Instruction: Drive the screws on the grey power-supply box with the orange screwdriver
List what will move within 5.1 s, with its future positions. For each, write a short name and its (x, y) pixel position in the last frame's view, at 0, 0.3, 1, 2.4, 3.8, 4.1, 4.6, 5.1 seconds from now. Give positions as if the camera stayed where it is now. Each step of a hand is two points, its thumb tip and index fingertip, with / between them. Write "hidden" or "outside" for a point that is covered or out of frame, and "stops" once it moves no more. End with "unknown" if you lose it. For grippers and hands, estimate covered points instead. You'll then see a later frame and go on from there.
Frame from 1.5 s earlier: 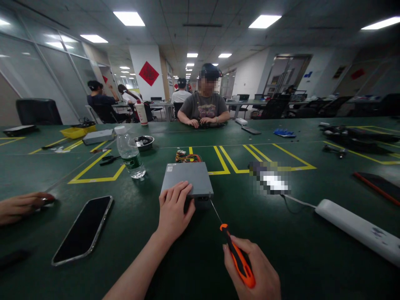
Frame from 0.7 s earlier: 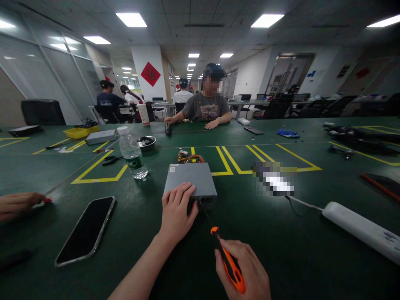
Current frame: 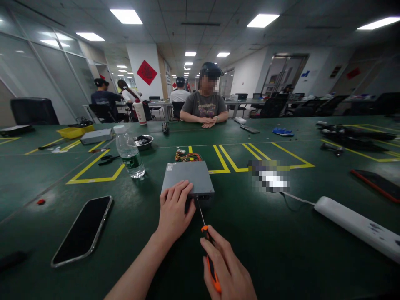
right hand: (211, 260)/(201, 242) (207, 257)/(197, 255) (213, 281)/(211, 274) (214, 283)/(200, 270) (217, 276)/(206, 264) (221, 277)/(211, 266) (217, 275)/(204, 265) (215, 283)/(201, 265)

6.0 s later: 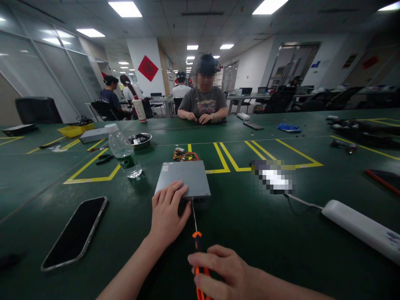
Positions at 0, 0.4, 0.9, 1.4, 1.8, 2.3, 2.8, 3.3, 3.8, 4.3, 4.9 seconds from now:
orange and black screwdriver: (198, 244) (198, 244) (198, 245) (197, 246) (196, 246) (196, 246) (216, 245) (217, 242) (209, 245) (213, 245) (218, 241)
right hand: outside/(195, 283) outside/(201, 286) (196, 295)/(202, 288) outside/(200, 289) outside/(192, 285) outside/(199, 289) outside/(219, 287) outside/(220, 281) outside/(203, 281) (218, 299)/(205, 290) (223, 290)/(212, 268)

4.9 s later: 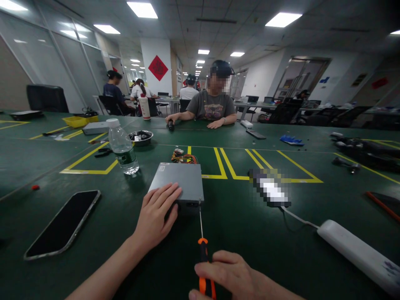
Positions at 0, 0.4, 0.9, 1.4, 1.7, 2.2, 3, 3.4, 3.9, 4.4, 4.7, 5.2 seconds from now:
orange and black screwdriver: (204, 250) (200, 251) (202, 253) (201, 257) (200, 254) (198, 250) (199, 251) (201, 255) (188, 256) (188, 251) (184, 250) (182, 251)
left hand: (173, 206)/(182, 190) (174, 206)/(182, 190) (175, 208)/(182, 191) (184, 199)/(186, 184) (179, 204)/(184, 186) stops
right hand: outside/(195, 278) (205, 299)/(193, 294) outside/(198, 299) outside/(193, 297) outside/(190, 295) (203, 292)/(193, 273) (202, 299)/(187, 290) outside outside outside/(188, 290) outside/(176, 293) outside/(168, 295)

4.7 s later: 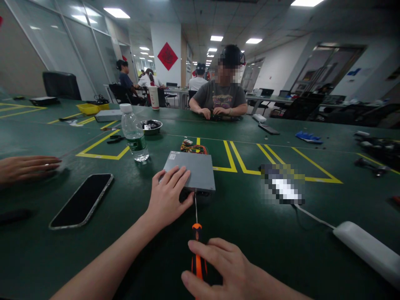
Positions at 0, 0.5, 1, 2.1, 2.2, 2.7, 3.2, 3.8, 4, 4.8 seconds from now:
right hand: (201, 293)/(190, 273) (190, 294)/(181, 274) (191, 296)/(183, 277) (194, 290)/(183, 278) (195, 288)/(191, 277) (192, 285)/(186, 277) (191, 284)/(179, 279) (192, 291)/(186, 280) (193, 295)/(192, 280) (194, 279)/(187, 279)

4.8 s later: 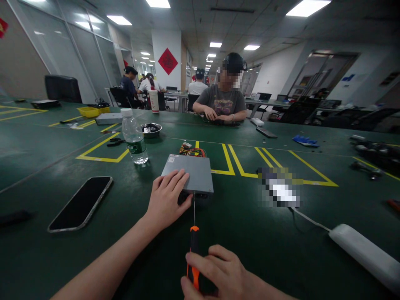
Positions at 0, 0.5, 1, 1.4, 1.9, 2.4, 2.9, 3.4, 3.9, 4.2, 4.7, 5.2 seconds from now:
right hand: (191, 281)/(185, 280) (191, 293)/(187, 277) outside/(189, 279) (195, 284)/(187, 277) (196, 296)/(188, 275) (194, 295)/(188, 276) (192, 293)/(192, 278) (194, 295)/(195, 277) (195, 299)/(194, 276) outside/(187, 272) outside/(188, 272) (201, 299)/(191, 273)

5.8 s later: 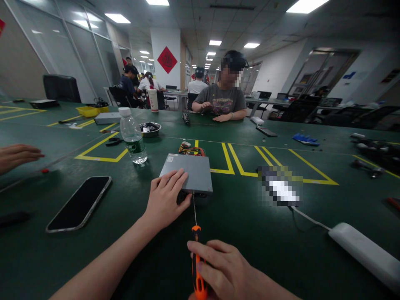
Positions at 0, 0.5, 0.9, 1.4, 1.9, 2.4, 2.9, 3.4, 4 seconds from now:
orange and black screwdriver: (197, 238) (196, 237) (198, 237) (221, 237) (215, 236) (210, 239) (209, 238) (209, 236) (211, 234)
right hand: outside/(196, 271) outside/(193, 268) outside/(198, 270) (224, 291)/(224, 263) (219, 290)/(216, 263) (211, 285)/(211, 273) (212, 284)/(209, 269) (210, 295)/(210, 272) (217, 282)/(205, 270)

